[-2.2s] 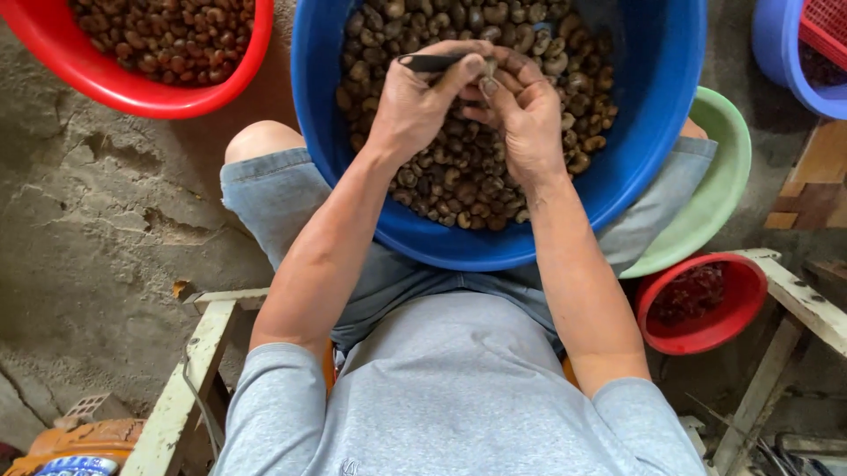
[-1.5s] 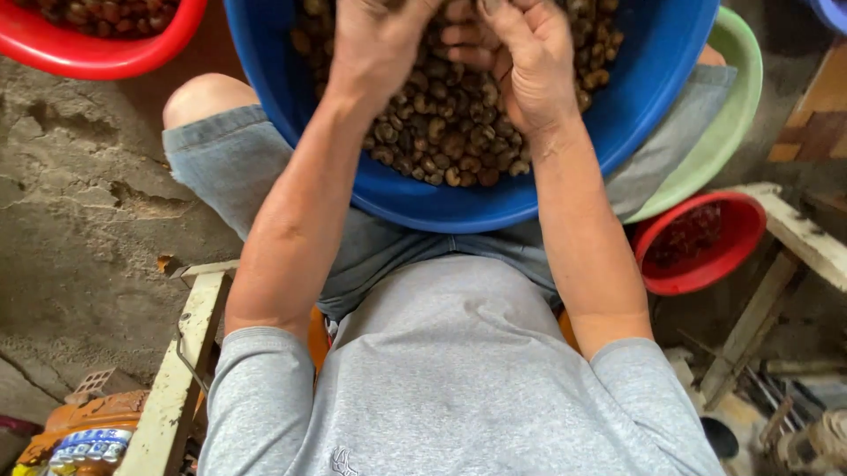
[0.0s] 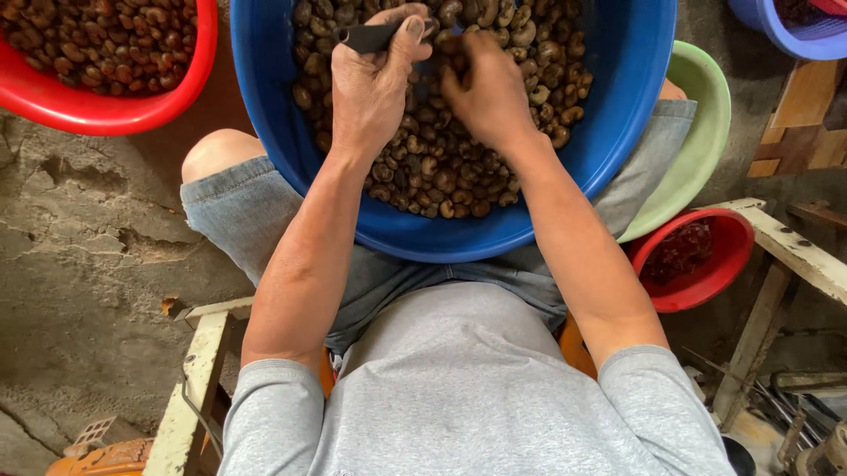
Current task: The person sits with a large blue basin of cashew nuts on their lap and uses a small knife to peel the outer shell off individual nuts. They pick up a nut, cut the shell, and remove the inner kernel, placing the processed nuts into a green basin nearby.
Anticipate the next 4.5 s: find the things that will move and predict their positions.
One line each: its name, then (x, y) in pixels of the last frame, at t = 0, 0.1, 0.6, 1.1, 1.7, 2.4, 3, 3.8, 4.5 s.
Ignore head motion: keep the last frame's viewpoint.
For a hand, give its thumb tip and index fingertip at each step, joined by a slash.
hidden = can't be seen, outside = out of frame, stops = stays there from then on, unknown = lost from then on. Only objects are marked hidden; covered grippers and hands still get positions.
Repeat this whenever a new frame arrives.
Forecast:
small black knife: (380, 36) (377, 39) (375, 44) (372, 51) (388, 62) (374, 54) (373, 52) (381, 60) (365, 36)
brown cashew nut: hidden (451, 35) (437, 36) (443, 32) (445, 34) (443, 39) (453, 39) (447, 43) (728, 65)
left hand: (415, 29)/(421, 7) (418, 33)/(428, 11) (423, 40)/(433, 16) (423, 44)/(433, 17) (434, 55)/(442, 38) (425, 46)/(434, 25) (421, 45)/(430, 20) (428, 52)/(437, 30) (411, 22)/(411, 4)
right hand: (447, 73)/(451, 45) (454, 50)/(450, 25) (449, 52)/(442, 15) (457, 53)/(443, 17) (438, 63)/(450, 21) (439, 66)/(449, 23) (438, 60)/(455, 23) (447, 55)/(448, 14) (714, 76)/(748, 53)

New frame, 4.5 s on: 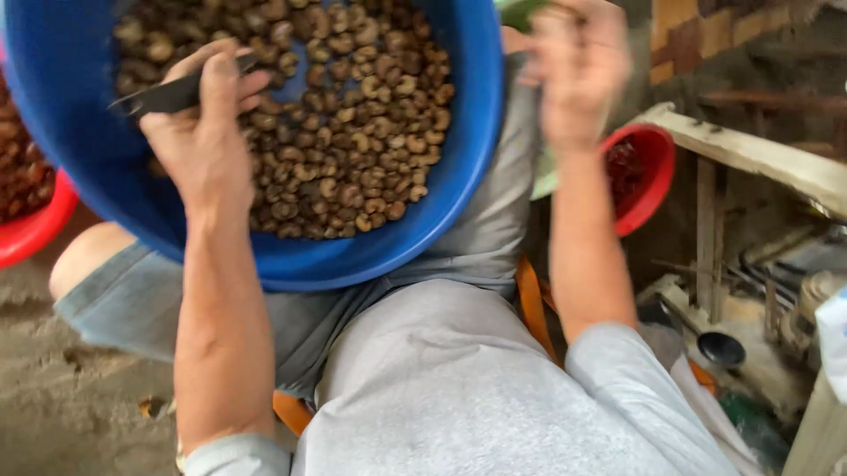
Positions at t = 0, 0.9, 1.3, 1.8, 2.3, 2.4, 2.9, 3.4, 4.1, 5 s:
small black knife: (180, 91) (195, 79) (204, 87) (207, 96) (201, 97) (208, 99) (212, 102) (205, 102) (203, 103) (190, 103)
brown cashew nut: hidden hidden (290, 62) (280, 53) (278, 57) (280, 58) (282, 54) (280, 65) (278, 61) (272, 63)
left hand: (222, 64)/(221, 43) (230, 60)/(224, 29) (239, 65)/(249, 38) (249, 75)/(256, 46) (248, 76)/(256, 51) (253, 80)/(260, 55) (257, 82)/(263, 56) (253, 77)/(252, 51) (249, 80)/(249, 51) (245, 82)/(243, 53)
right hand: (548, 27)/outside (311, 106)/(311, 91) (296, 65)/(294, 63) (281, 81)/(267, 28) (284, 83)/(266, 33) (285, 81)/(263, 37) (298, 66)/(258, 35) (277, 89)/(261, 31) (277, 87)/(264, 46) (288, 84)/(267, 40)

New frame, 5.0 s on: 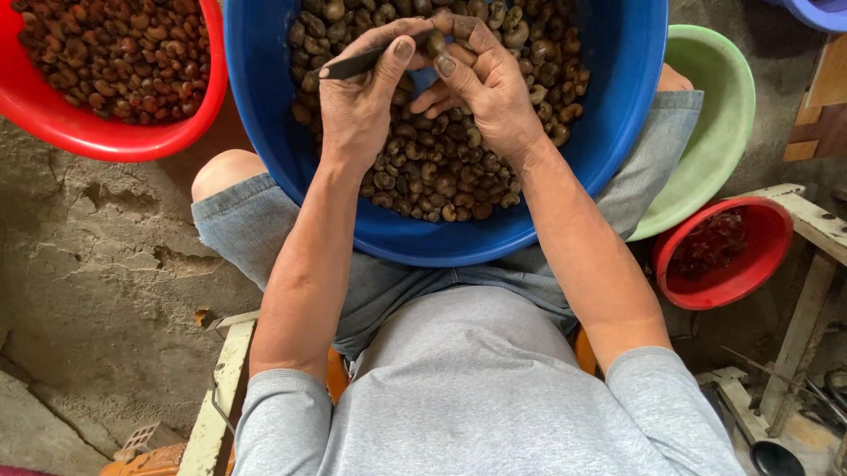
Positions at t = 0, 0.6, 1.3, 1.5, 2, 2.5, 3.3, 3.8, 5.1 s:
small black knife: (363, 62) (372, 68) (348, 44) (341, 36) (331, 34) (328, 36) (340, 42) (351, 53) (358, 62)
brown cashew nut: (434, 44) (438, 42) (703, 129) hidden hidden hidden hidden hidden hidden
brown cashew nut: hidden hidden hidden hidden hidden hidden (419, 27) (423, 41) (433, 43)
left hand: (414, 54)/(421, 28) (419, 51)/(419, 35) (380, 34)/(383, 13) (379, 28)/(383, 7) (355, 31)/(364, 20) (347, 29)/(362, 17) (379, 27)/(393, 22) (389, 36)/(406, 28) (394, 42)/(414, 30)
right hand: (441, 66)/(436, 22) (429, 65)/(430, 26) (718, 138)/(755, 114) (633, 106)/(645, 77) (450, 79)/(437, 51) (437, 65)/(462, 35) (421, 35)/(421, 16) (415, 54)/(418, 27) (421, 61)/(436, 43)

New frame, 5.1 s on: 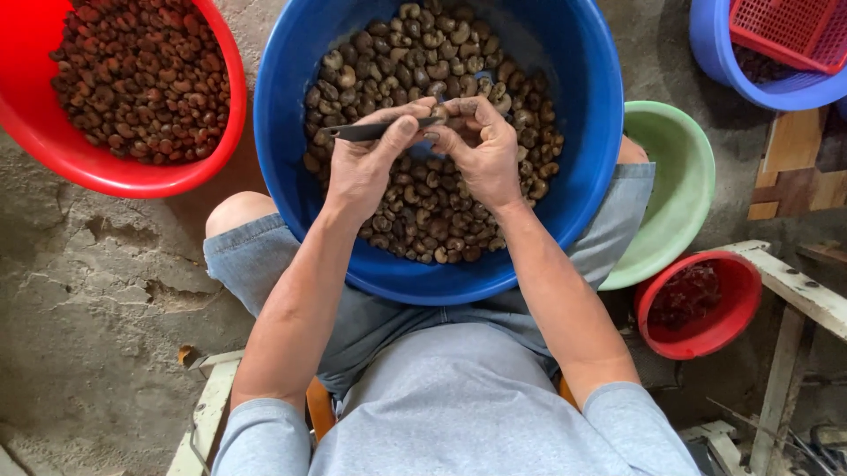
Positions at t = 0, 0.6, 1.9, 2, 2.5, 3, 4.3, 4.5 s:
small black knife: (373, 130) (376, 130) (363, 112) (360, 113) (361, 113) (377, 124) (370, 127) (374, 131)
left hand: (407, 115)/(424, 105) (417, 122)/(428, 104) (401, 104)/(408, 85) (395, 103)/(400, 83) (395, 104)/(401, 81) (418, 115)/(425, 95) (412, 121)/(423, 103) (417, 122)/(426, 106)
right hand: (428, 129)/(442, 112) (436, 127)/(437, 103) (604, 143)/(607, 117) (500, 146)/(488, 124) (416, 158)/(414, 132) (440, 117)/(436, 87) (431, 128)/(438, 96) (425, 130)/(436, 96)

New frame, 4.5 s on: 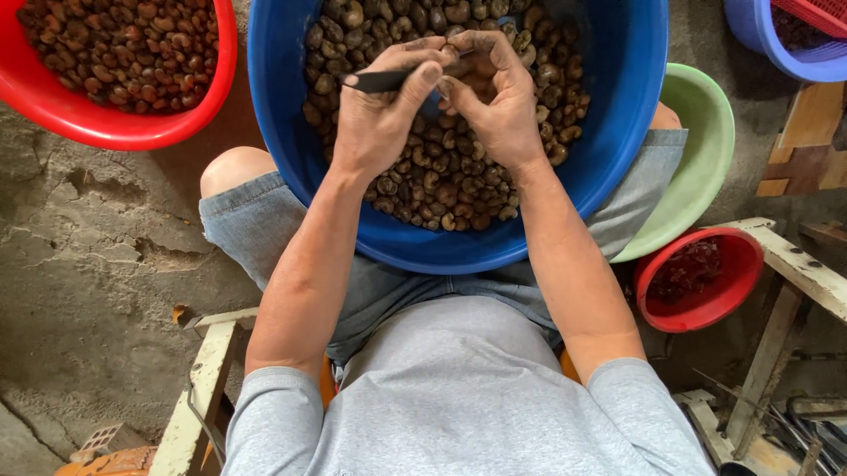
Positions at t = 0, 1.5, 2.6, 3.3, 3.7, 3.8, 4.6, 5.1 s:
small black knife: (384, 81) (374, 75) (382, 77) (380, 78) (380, 68) (381, 63) (383, 64) (371, 59)
brown cashew nut: (449, 57) (446, 64) (452, 55) (451, 62) (573, 48) (669, 64) hidden hidden
left hand: (433, 72)/(443, 55) (424, 66)/(438, 43) (431, 67)/(441, 47) (435, 70)/(443, 44) (429, 60)/(439, 40) (427, 58)/(439, 40) (422, 59)/(427, 38) (411, 52)/(418, 29)
right hand: (439, 85)/(453, 45) (444, 85)/(460, 51) (451, 75)/(454, 37) (449, 77)/(455, 56) (565, 65)/(589, 40) (655, 76)/(686, 56) (701, 119)/(717, 104) (448, 100)/(437, 70)

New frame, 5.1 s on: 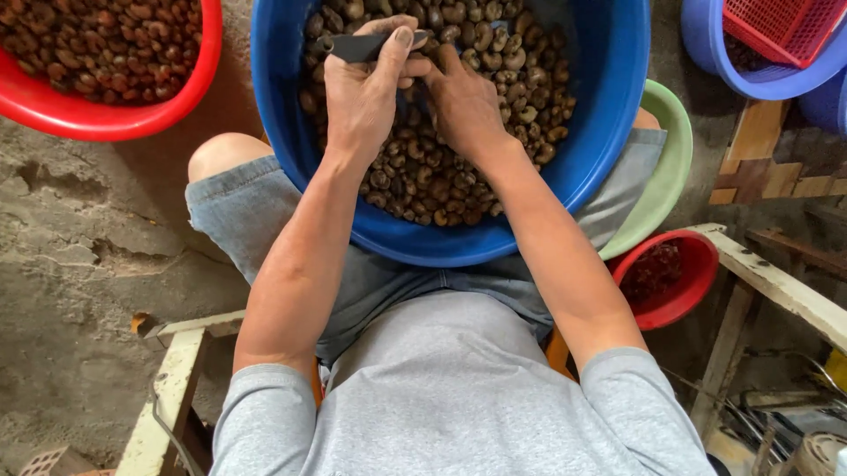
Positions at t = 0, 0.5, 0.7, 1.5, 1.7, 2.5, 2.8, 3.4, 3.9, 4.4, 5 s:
small black knife: (364, 46) (379, 52) (388, 63) (379, 60) (386, 67) (380, 66) (378, 63) (385, 67) (376, 62) stops
brown cashew nut: hidden (450, 37) (452, 43) (448, 47) (453, 48) (444, 58) (442, 56) (453, 50) (444, 57) stops
left hand: (404, 39)/(411, 18) (424, 47)/(432, 28) (435, 58)/(441, 38) (426, 56)/(436, 34) (437, 65)/(446, 47) (429, 58)/(436, 37) (429, 58)/(438, 41) (436, 64)/(444, 41) (427, 57)/(435, 37) stops
right hand: (437, 94)/(425, 64) (444, 62)/(439, 39) (454, 57)/(437, 30) (454, 70)/(442, 30) (456, 66)/(442, 29) (447, 73)/(438, 30) (445, 74)/(437, 31) (472, 58)/(440, 33) (455, 69)/(440, 35) stops

